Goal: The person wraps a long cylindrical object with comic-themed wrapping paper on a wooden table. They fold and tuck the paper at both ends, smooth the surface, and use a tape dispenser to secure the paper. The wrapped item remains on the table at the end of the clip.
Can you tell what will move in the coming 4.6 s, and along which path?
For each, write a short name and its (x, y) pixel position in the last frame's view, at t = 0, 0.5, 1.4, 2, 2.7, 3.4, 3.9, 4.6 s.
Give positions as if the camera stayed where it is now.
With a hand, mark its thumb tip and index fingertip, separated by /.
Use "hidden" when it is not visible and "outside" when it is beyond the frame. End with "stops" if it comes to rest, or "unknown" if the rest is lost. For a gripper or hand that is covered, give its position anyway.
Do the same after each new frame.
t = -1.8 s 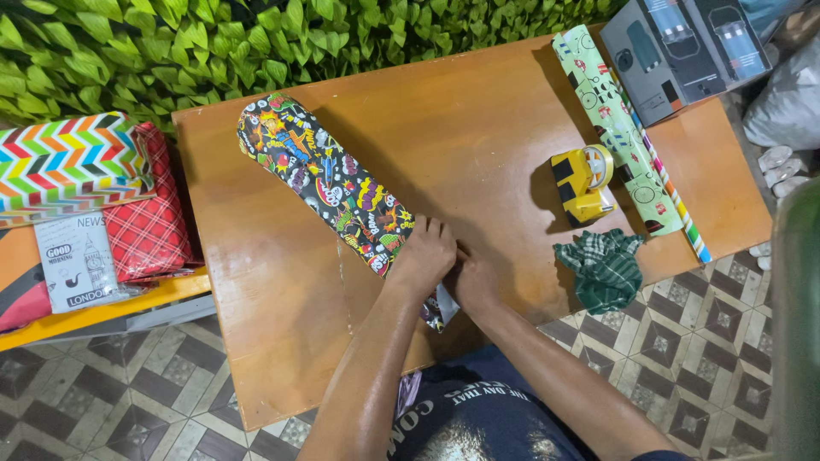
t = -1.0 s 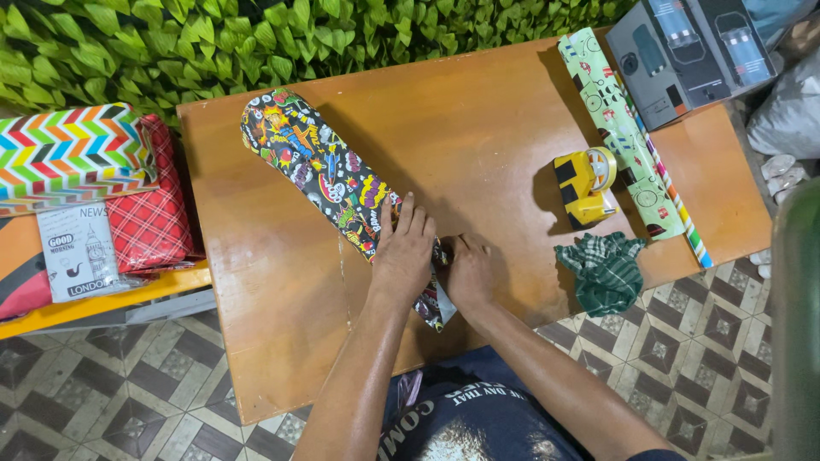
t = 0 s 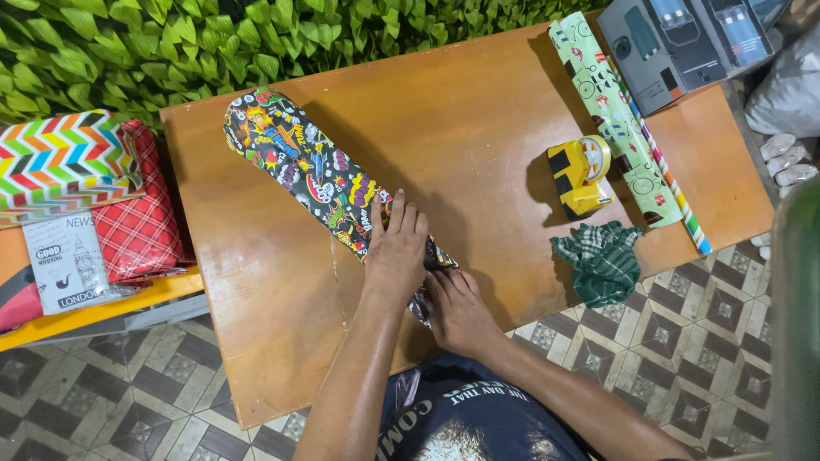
long box wrapped in comic-print paper: (333, 196) (333, 194) (332, 195) (332, 195) (329, 193) (324, 202) (456, 230) (472, 261)
left hand: (413, 248)/(413, 213) (416, 243)/(414, 213) (435, 252)/(418, 207) (422, 247)/(419, 203) (412, 240)/(416, 200) (404, 249)/(399, 205) (404, 221)/(390, 187) (458, 254)/(451, 219)
right hand: (427, 303)/(429, 273) (431, 308)/(422, 276) (429, 292)/(427, 270) (422, 298)/(414, 283) (420, 311)/(411, 282) (449, 315)/(426, 283) (553, 326)/(563, 230) (563, 336)/(512, 336)

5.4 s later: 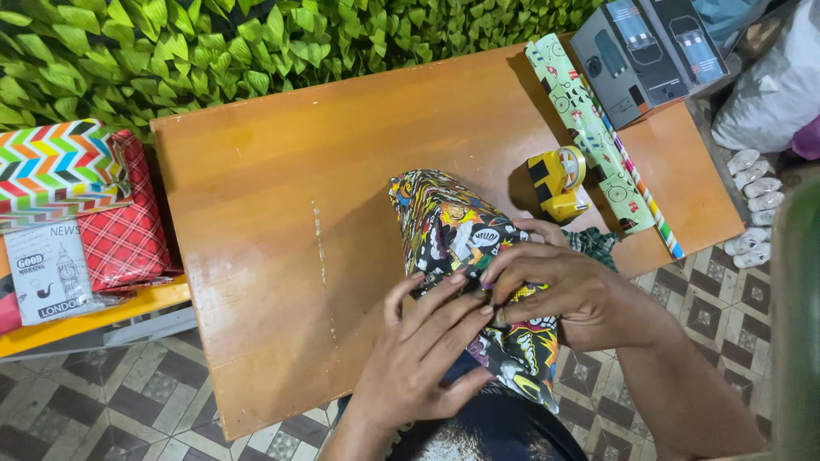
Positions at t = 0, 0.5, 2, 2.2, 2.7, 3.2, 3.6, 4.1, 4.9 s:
long box wrapped in comic-print paper: (466, 251) (463, 246) (470, 230) (470, 231) (472, 232) (473, 234) (471, 234) (476, 231) (480, 228)
left hand: (489, 366)/(486, 312) (495, 348)/(480, 324) (467, 267)/(453, 258) (485, 281)/(435, 231) (474, 268)/(434, 216) (480, 328)/(462, 308) (478, 323)/(466, 307) (483, 327)/(472, 309) (469, 308)/(466, 291)
right hand: (516, 335)/(507, 327) (512, 330)/(508, 315) (488, 254)/(507, 210) (490, 252)/(504, 207) (510, 244)/(509, 217) (521, 235)/(522, 210) (522, 231)/(524, 207) (552, 244)/(566, 227) (533, 302)/(542, 264)

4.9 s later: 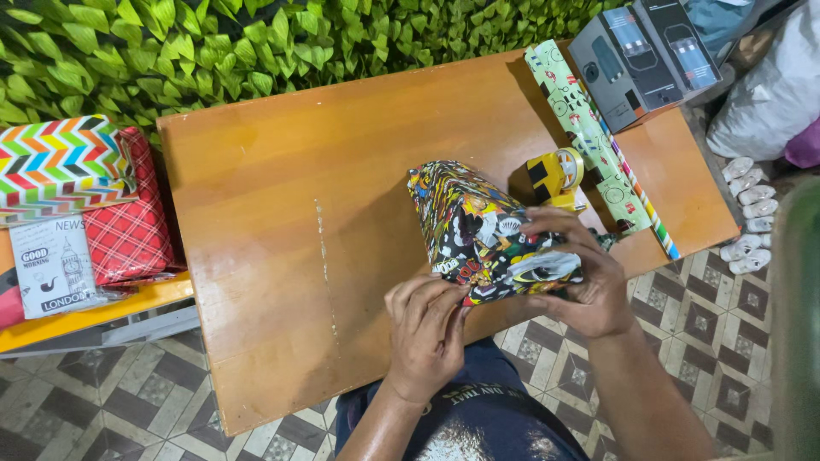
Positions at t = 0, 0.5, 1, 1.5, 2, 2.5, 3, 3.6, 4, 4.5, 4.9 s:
long box wrapped in comic-print paper: (477, 228) (478, 228) (484, 224) (481, 220) (460, 217) (437, 217) (433, 212) (421, 192) (432, 228) (444, 235) (447, 241)
left hand: (466, 307)/(463, 290) (468, 308)/(465, 296) (466, 294)/(458, 297) (463, 290)/(452, 293) (464, 288)/(428, 249) (436, 316)/(402, 281) (427, 311)/(400, 279) (400, 288)/(385, 258) (412, 304)/(375, 268) (414, 292)/(380, 248) (412, 295)/(394, 260)
right hand: (529, 301)/(538, 262) (544, 296)/(539, 267) (553, 263)/(588, 270) (554, 244)/(563, 250) (526, 257)/(525, 227) (472, 307)/(471, 290) (452, 311)/(477, 264) (425, 284)/(452, 242) (443, 291)/(444, 280) (471, 286)/(469, 271) (472, 300)/(468, 283)

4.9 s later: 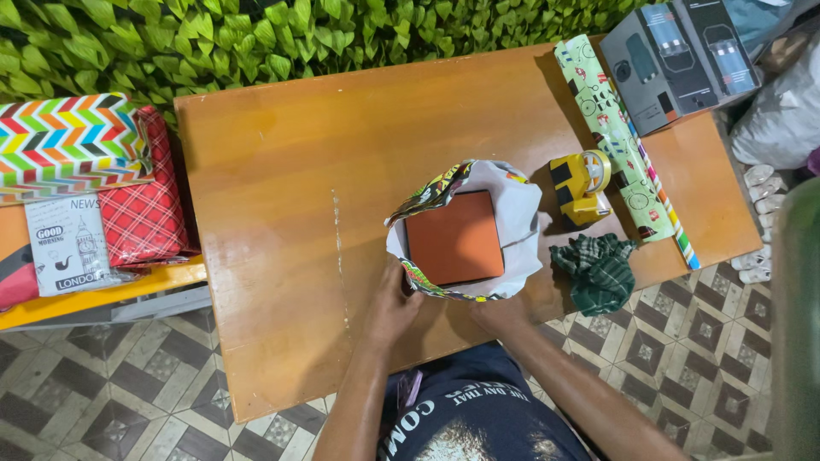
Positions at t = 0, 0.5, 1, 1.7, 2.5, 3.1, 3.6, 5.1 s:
long box wrapped in comic-print paper: (459, 236) (348, 198) (372, 230) (376, 219) (389, 209) (416, 184) (418, 191) (414, 202)
left hand: (422, 290)/(406, 253) (404, 276)/(406, 277) (430, 285)/(368, 273) (464, 279)/(397, 261) (450, 291)/(416, 274) (453, 299)/(433, 276) (448, 298)/(432, 282) (463, 345)/(442, 313)
right hand: (480, 297)/(477, 279) (486, 277)/(493, 251) (484, 269)/(486, 250) (481, 278)/(487, 269) (490, 287)/(479, 288) (459, 297)/(474, 267) (509, 281)/(509, 277) (485, 326)/(485, 308)

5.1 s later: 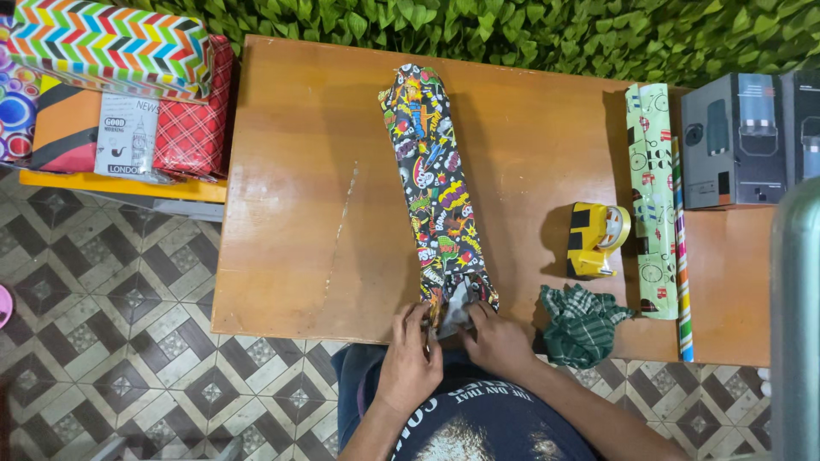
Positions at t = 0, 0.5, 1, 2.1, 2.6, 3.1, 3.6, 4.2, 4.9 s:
long box wrapped in comic-print paper: (436, 192) (435, 195) (439, 195) (445, 188) (444, 188) (449, 184) (455, 186) (469, 192) (469, 180)
left hand: (432, 339)/(423, 303) (435, 338)/(425, 303) (434, 331)/(423, 299) (428, 316)/(422, 300) (469, 324)/(461, 312) (458, 316)/(449, 302) (451, 338)/(450, 310) (403, 281)/(401, 256) (403, 314)/(395, 302)
right hand: (462, 330)/(468, 314) (466, 318)/(467, 308) (461, 306)/(454, 301) (492, 315)/(499, 297) (502, 313)/(506, 300) (504, 308)/(509, 301) (498, 309)/(512, 300) (489, 280)/(484, 270) (456, 288)/(458, 298)

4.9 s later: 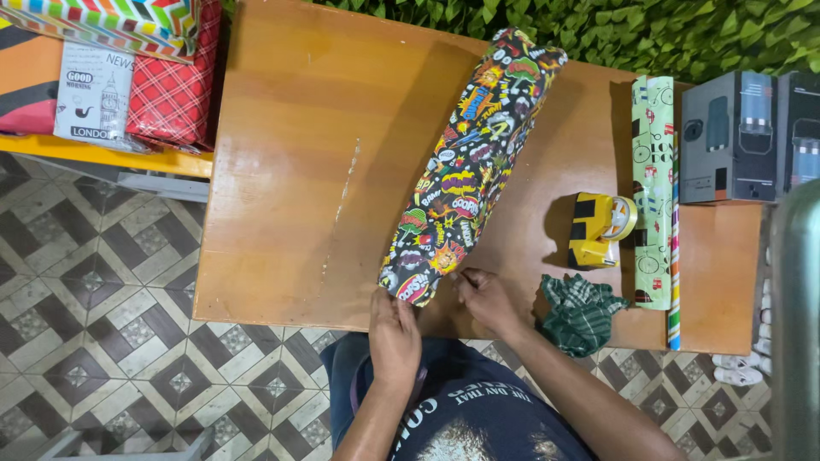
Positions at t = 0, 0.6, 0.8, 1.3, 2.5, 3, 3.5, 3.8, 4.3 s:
left hand: (401, 301)/(392, 288) (390, 236)/(388, 217) (399, 239)/(395, 220) (386, 225)/(388, 213) (450, 296)/(440, 255) (443, 277)/(445, 268) (415, 276)/(390, 242) (429, 267)/(409, 242) (431, 288)/(428, 252)
right hand: (452, 277)/(452, 286) (490, 211)/(491, 179) (485, 204)/(487, 174) (485, 208)/(487, 177) (489, 211)/(486, 180) (482, 217)/(493, 180) (483, 280)/(494, 253) (491, 285)/(495, 263) (489, 300)/(493, 271)

